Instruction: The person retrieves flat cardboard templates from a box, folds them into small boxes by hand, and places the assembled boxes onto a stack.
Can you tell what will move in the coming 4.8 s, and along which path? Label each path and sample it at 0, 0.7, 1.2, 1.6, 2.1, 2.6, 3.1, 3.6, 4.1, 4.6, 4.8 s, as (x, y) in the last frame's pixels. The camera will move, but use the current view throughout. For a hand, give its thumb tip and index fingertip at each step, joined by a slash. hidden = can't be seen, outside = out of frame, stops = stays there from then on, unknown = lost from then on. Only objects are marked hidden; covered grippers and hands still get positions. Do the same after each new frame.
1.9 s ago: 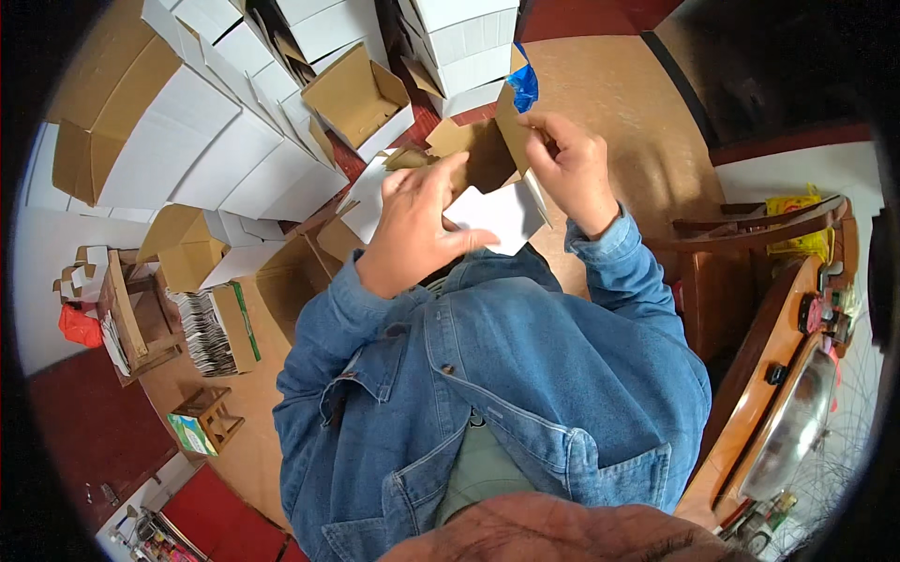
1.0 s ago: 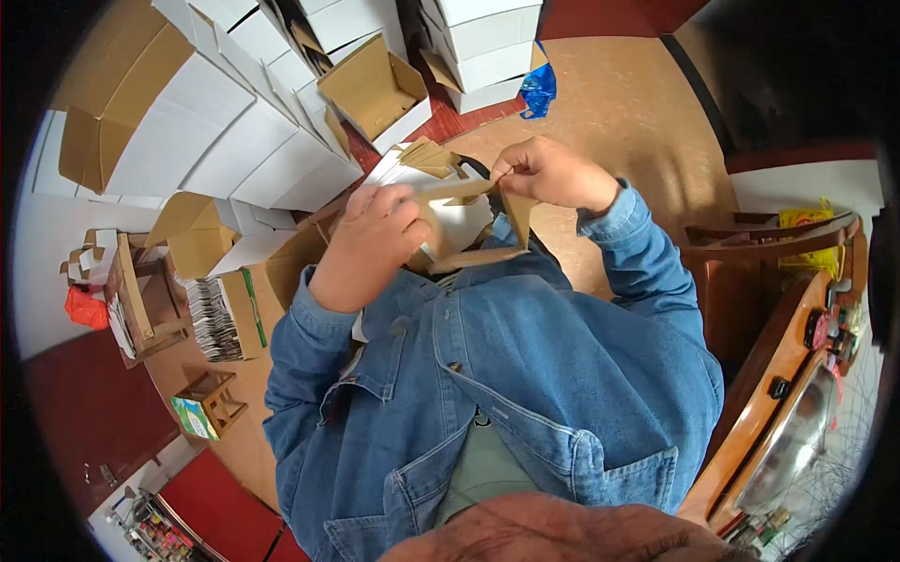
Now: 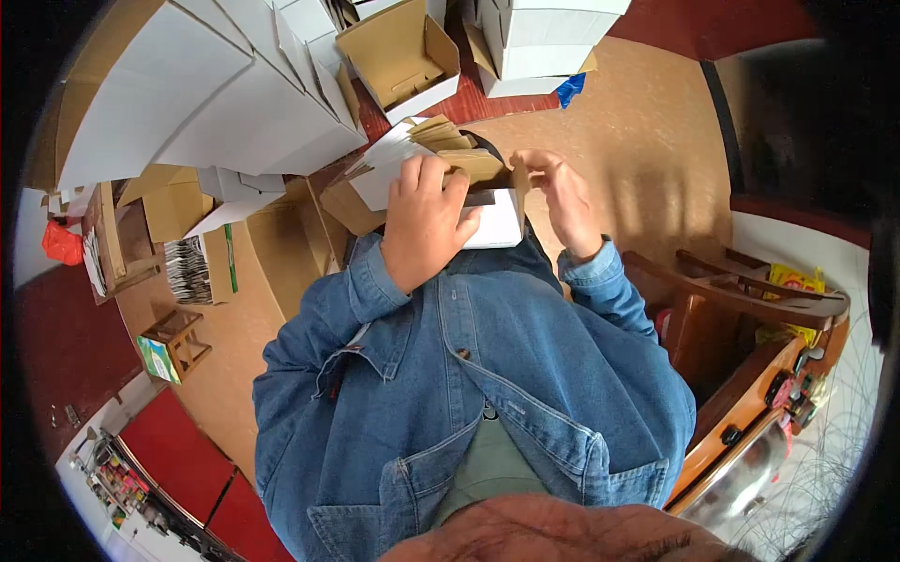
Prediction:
white cardboard box with brown interior: (481, 204) (488, 210) (486, 223) (486, 227) (489, 227) (493, 227) (491, 220) (487, 200) (498, 191) (480, 202) (423, 232)
left hand: (470, 210)/(465, 177) (467, 244)/(451, 181) (474, 265)/(470, 202) (476, 268)/(474, 201) (478, 265)/(471, 202) (477, 265)/(457, 191) (478, 259)/(457, 181) (476, 212)/(456, 141) (439, 157)/(481, 181) (445, 232)/(443, 196) (381, 262)/(383, 234)
right hand: (528, 179)/(524, 155) (502, 200)/(501, 153) (516, 195)/(494, 181) (518, 199)/(495, 189) (505, 221)/(494, 193) (505, 228)/(499, 190) (508, 218)/(498, 181) (564, 218)/(544, 141) (534, 202)/(537, 138) (517, 208)/(518, 166) (486, 261)/(472, 216)

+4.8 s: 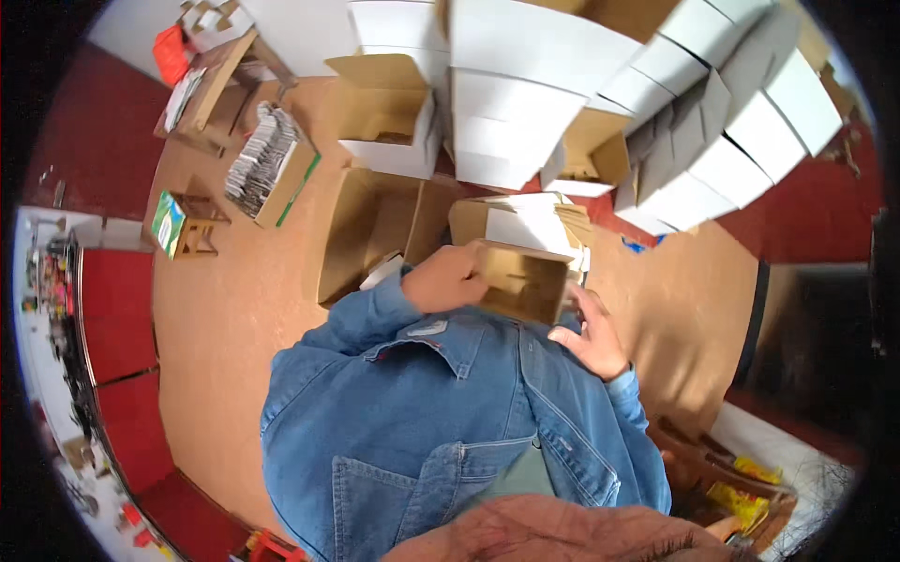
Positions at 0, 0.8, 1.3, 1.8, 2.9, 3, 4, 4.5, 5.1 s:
white cardboard box with brown interior: (520, 281) (321, 118) (362, 109) (365, 92) stops
white cardboard box with brown interior: hidden (515, 240) (515, 240) (515, 240) (515, 240) (515, 240) (529, 252) stops
left hand: (481, 282)/(492, 263) (268, 129)/(268, 145) (317, 88)/(301, 102) (315, 141)/(272, 97) (431, 178)/(356, 160) (426, 182)/(352, 158) (520, 255)/(526, 218) (526, 253)/(535, 218) (540, 273)/(558, 236)
right hand: (558, 329)/(566, 290) (496, 300)/(488, 288) (507, 297)/(500, 286) (506, 296)/(501, 284) (515, 304)/(510, 293) (522, 302)/(519, 293) (572, 277)/(578, 262) (570, 282)/(575, 267) (562, 278)/(568, 272)

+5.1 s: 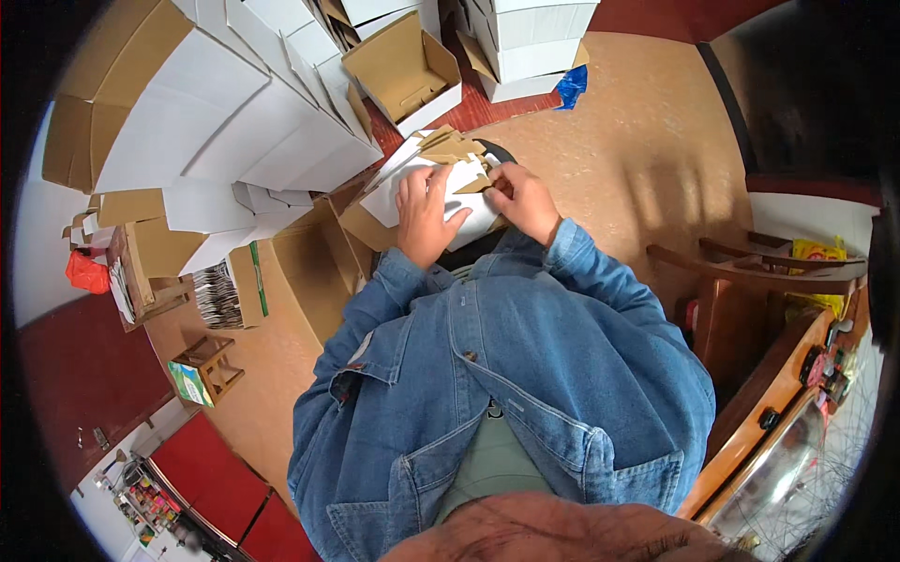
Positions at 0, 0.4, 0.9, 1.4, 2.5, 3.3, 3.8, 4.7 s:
white cardboard box with brown interior: (447, 204) (454, 207) (504, 209) (528, 222) (487, 225) (498, 178) (500, 216) (517, 224)
left hand: (466, 210)/(453, 168) (474, 210)/(467, 177) (483, 232)/(494, 208) (487, 256)/(498, 244) (452, 154)/(458, 148) (488, 212)/(485, 201) (491, 227)/(473, 212) (493, 256)/(477, 200)
right hand: (494, 199)/(495, 189) (493, 202)/(495, 201) (541, 176)/(531, 172) (577, 148)/(562, 142) (538, 191)/(555, 188) (564, 155)/(548, 143) (543, 195)/(533, 172) (532, 217)/(527, 169)

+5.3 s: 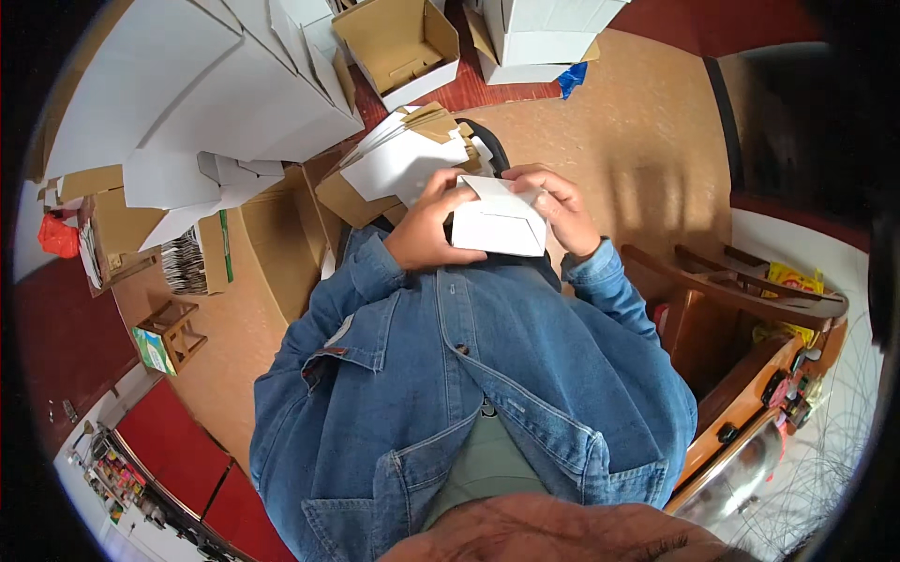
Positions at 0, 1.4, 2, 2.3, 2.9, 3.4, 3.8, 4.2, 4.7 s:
white cardboard box with brown interior: (498, 218) (458, 188) (490, 190) (461, 190) (413, 223) (252, 307) (225, 309) (425, 198) (436, 201)
left hand: (477, 257)/(482, 197) (398, 158)/(438, 154) (451, 212)/(435, 180) (407, 213)/(417, 206) (366, 246)/(371, 239) (196, 334)/(183, 314) (166, 339)/(161, 307) (363, 231)/(366, 212) (402, 227)/(391, 204)
right hand: (521, 205)/(513, 180) (518, 259)/(510, 158) (534, 184)/(535, 159) (537, 173)/(533, 162) (477, 201)/(471, 202) (478, 210)/(466, 205) (483, 204)/(471, 199) (508, 177)/(494, 170) (487, 215)/(476, 196)

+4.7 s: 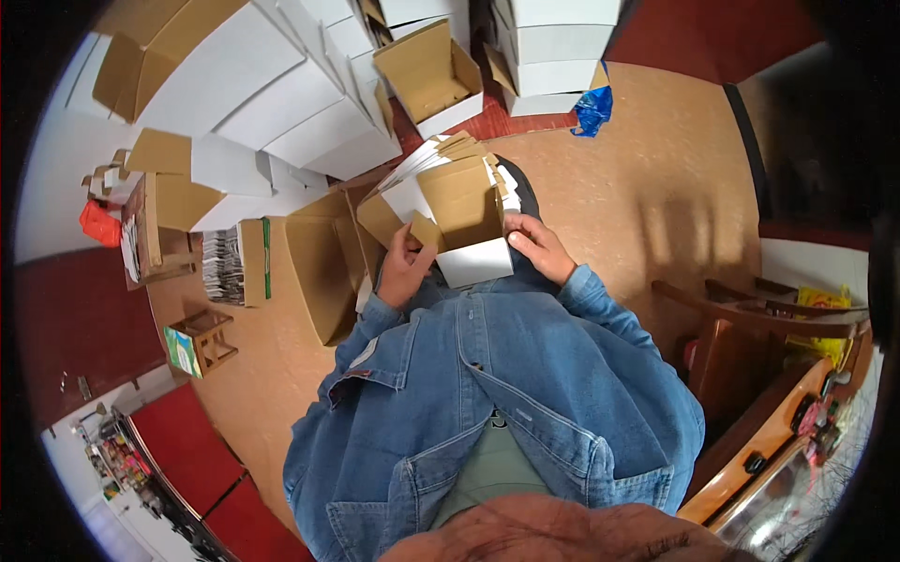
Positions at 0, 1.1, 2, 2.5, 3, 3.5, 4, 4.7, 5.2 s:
white cardboard box with brown interior: (465, 225) (717, 23) hidden hidden hidden hidden hidden hidden hidden
left hand: (433, 248)/(424, 227) (446, 255)/(446, 243) (433, 264)/(433, 255) (435, 269)/(435, 257) (437, 269)/(437, 255) (435, 273)/(435, 261) (436, 273)/(437, 257) (430, 274)/(430, 255) (419, 271)/(423, 253)
right hand: (512, 239)/(504, 222) (783, 87)/(771, 86) unknown

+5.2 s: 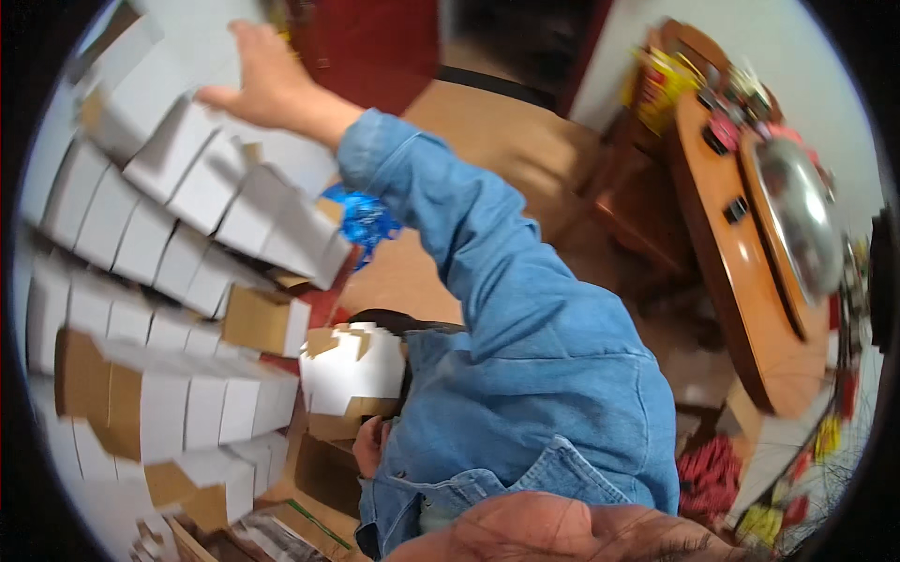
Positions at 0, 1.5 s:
left hand: (393, 431)/(384, 419) (374, 393)/(325, 360)
right hand: (207, 99)/(242, 28) (391, 367)/(343, 342)

